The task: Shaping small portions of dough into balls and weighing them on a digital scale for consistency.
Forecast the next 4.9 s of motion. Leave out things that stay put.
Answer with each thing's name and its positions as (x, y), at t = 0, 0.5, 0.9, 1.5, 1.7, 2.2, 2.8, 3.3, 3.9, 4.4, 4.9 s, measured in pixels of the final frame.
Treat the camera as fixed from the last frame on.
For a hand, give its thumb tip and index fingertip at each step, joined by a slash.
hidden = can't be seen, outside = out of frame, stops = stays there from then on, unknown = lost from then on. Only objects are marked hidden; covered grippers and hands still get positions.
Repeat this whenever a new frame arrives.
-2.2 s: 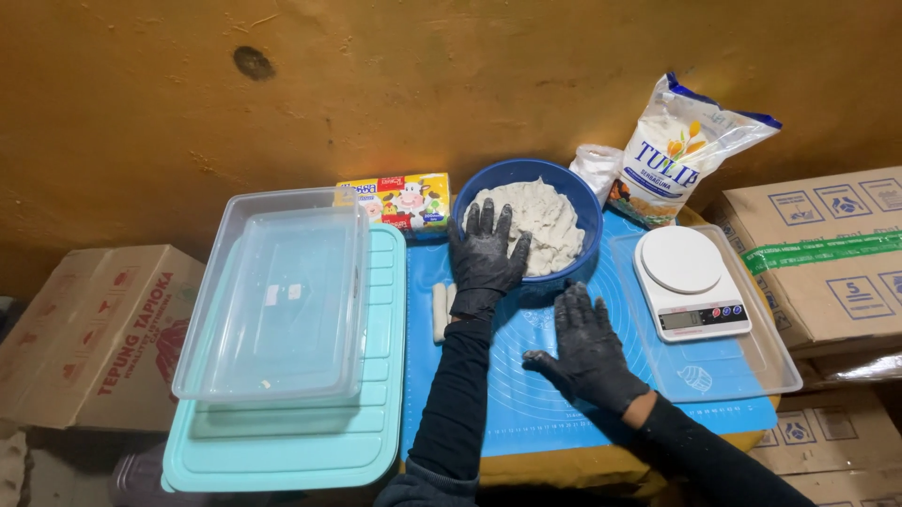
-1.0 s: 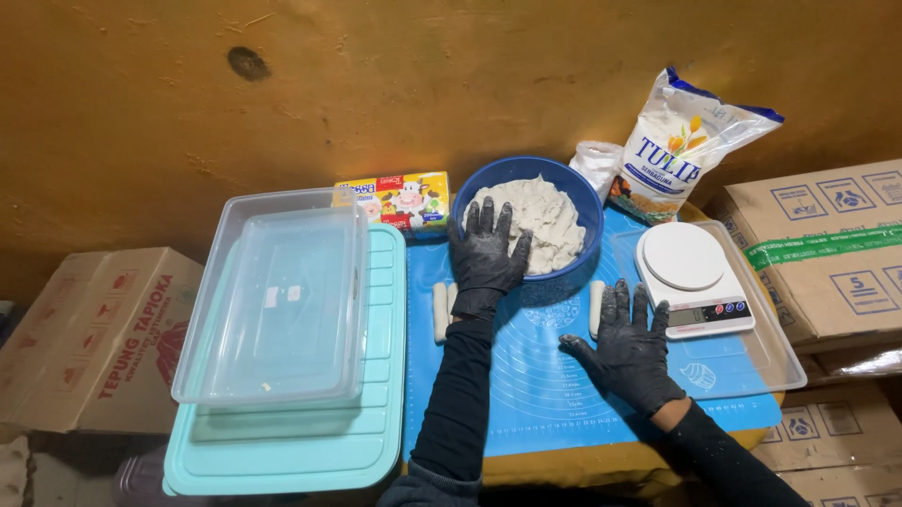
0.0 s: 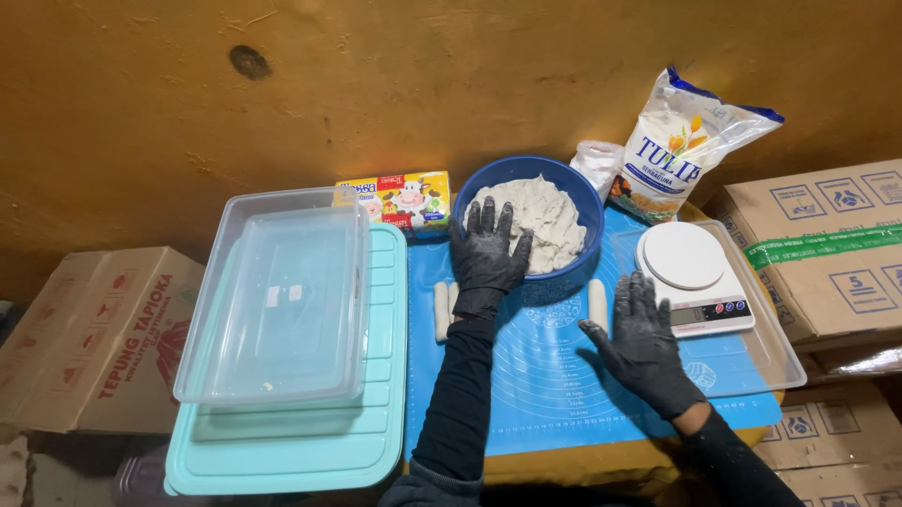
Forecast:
small white dough log: (598, 307) (596, 306) (594, 305) (523, 313) (521, 316) (578, 312) (615, 304) (614, 307) (545, 309) (556, 308) (552, 300)
left hand: (531, 237)/(510, 205) (531, 235)/(509, 205) (532, 234)/(510, 205) (532, 235)/(510, 205) (527, 234)/(509, 205) (529, 237)/(511, 205) (529, 238)/(510, 206) (529, 238)/(508, 206) (555, 310)/(538, 301) (545, 323)/(535, 302) (534, 307)/(524, 301)
right hand: (579, 323)/(623, 281) (508, 343)/(547, 295) (552, 337)/(604, 286) (556, 318)/(552, 290) (515, 347)/(517, 306) (562, 343)/(605, 301) (586, 321)/(630, 290) (600, 317)/(627, 306) (554, 316)/(548, 295) (566, 318)/(564, 294) (573, 314)/(569, 287)

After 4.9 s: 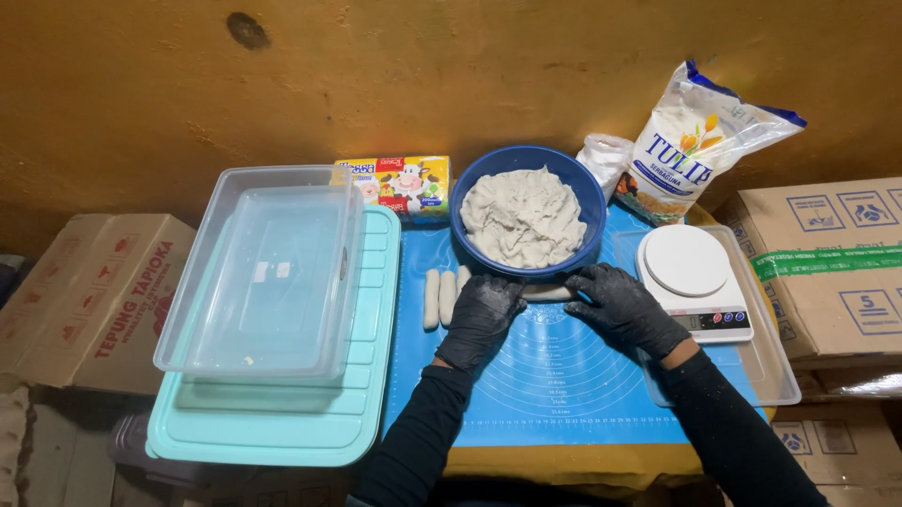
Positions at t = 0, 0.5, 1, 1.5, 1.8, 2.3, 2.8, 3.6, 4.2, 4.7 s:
left hand: (528, 299)/(518, 292) (513, 298)/(515, 294) (528, 306)/(531, 289) (536, 317)/(531, 286) (546, 321)/(541, 294) (545, 326)/(536, 286) (543, 325)/(529, 306) (545, 325)/(532, 316) (547, 325)/(539, 306) (541, 331)/(525, 292)
right hand: (567, 309)/(565, 281) (585, 297)/(577, 285) (552, 312)/(552, 286) (550, 336)/(548, 299) (561, 330)/(547, 296) (562, 328)/(549, 292) (550, 331)/(540, 300) (555, 345)/(544, 316) (560, 344)/(550, 320) (553, 329)/(548, 300)

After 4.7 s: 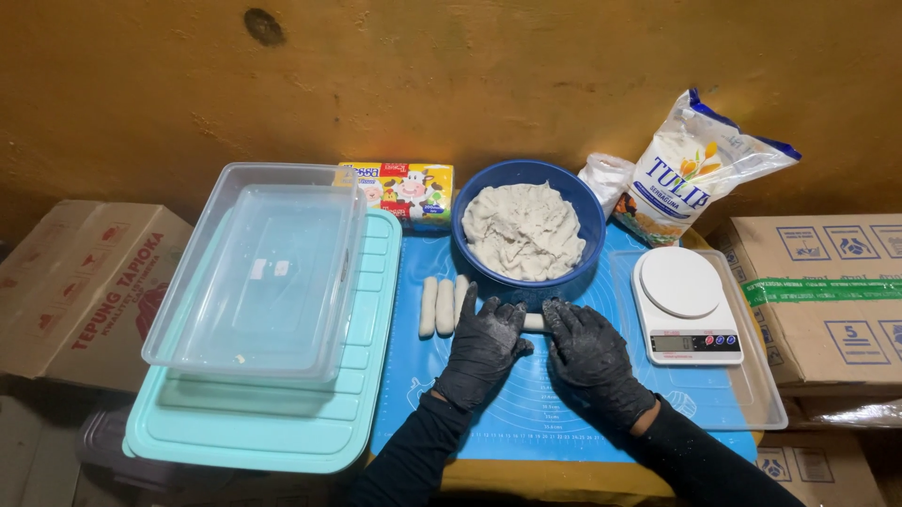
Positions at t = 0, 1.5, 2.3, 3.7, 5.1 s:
left hand: (536, 344)/(522, 305) (537, 336)/(529, 303) (526, 331)/(521, 306) (499, 301)/(508, 298) (513, 314)/(513, 301)
right hand: (549, 343)/(545, 314) (549, 336)/(551, 308) (561, 339)/(563, 317) (514, 365)/(534, 317) (548, 329)/(546, 301)

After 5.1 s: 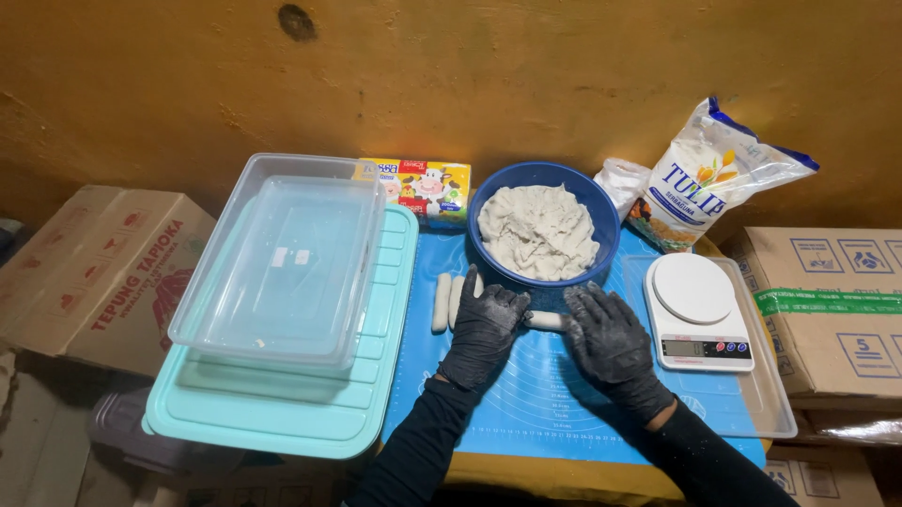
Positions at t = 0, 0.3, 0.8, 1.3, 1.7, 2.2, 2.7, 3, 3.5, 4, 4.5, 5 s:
small white dough log: (547, 321) (553, 319) (556, 322) (552, 321) (542, 321) (549, 321) (556, 323) (558, 323) (554, 322) (531, 332) (533, 340) (535, 345)
left hand: (526, 312)/(527, 300) (548, 330)/(541, 315) (550, 329)/(533, 320) (547, 317)/(533, 313) (531, 309)/(525, 299) (538, 304)/(528, 296) (539, 307)/(530, 297) (534, 313)/(529, 300) (524, 307)/(525, 293) (522, 294)/(522, 289) (524, 295)/(522, 293) (524, 301)/(523, 294)
right hand: (563, 328)/(562, 300) (562, 330)/(565, 323) (554, 335)/(562, 325) (560, 328)/(562, 318) (544, 341)/(537, 322) (567, 322)/(562, 310) (608, 301)/(592, 293) (605, 300)/(593, 287) (594, 308)/(588, 291) (513, 387)/(531, 327) (515, 380)/(530, 337) (521, 378)/(530, 360)

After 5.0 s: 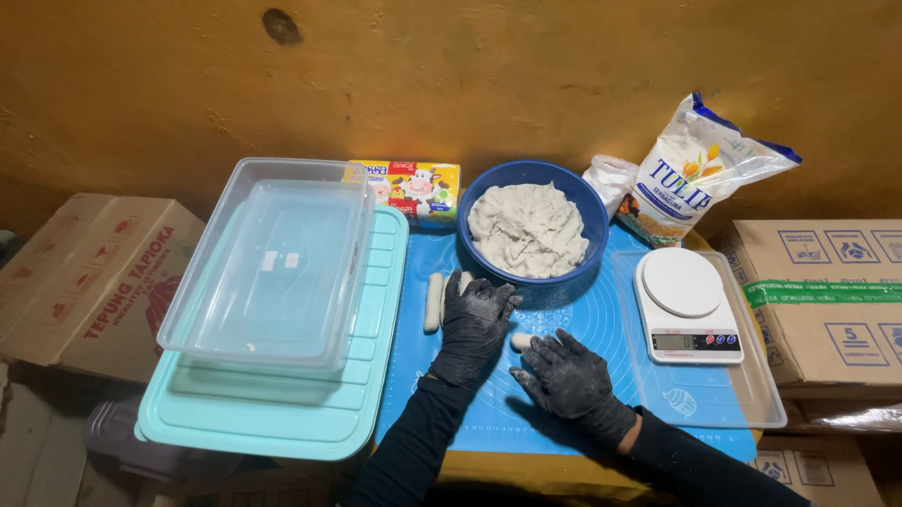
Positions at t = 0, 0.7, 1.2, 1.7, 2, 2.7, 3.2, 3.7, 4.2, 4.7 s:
small white dough log: (526, 342) (525, 318) (547, 324) (542, 321) (548, 324) (559, 316) (499, 285) (451, 290) hidden hidden
left hand: (514, 299)/(513, 291) (519, 307)/(513, 292) (537, 331)/(534, 307) (536, 333)/(533, 308) (536, 334)/(534, 307) (556, 332)/(551, 306) (512, 298)/(494, 268) (464, 299)/(424, 251) (465, 297)/(463, 260) (436, 292)/(439, 258)
right hand: (513, 376)/(522, 357) (516, 336)/(521, 310) (552, 343)/(555, 308) (544, 338)/(552, 320) (553, 341)/(558, 313) (561, 327)/(561, 292) (568, 307)/(570, 289) (550, 330)/(558, 321) (552, 332)/(561, 329) (554, 332)/(563, 332)

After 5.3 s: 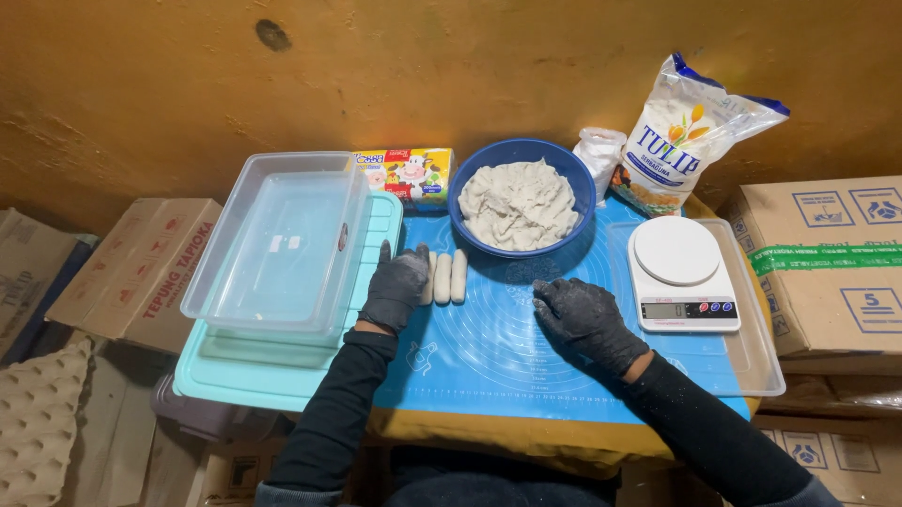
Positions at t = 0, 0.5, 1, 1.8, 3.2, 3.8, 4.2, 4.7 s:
left hand: (421, 282)/(421, 245) (421, 257)/(420, 237) (416, 262)/(419, 238) (418, 310)/(433, 240) (420, 319)/(442, 232) (461, 314)/(467, 251) (464, 317)/(468, 253) (442, 316)/(455, 242)

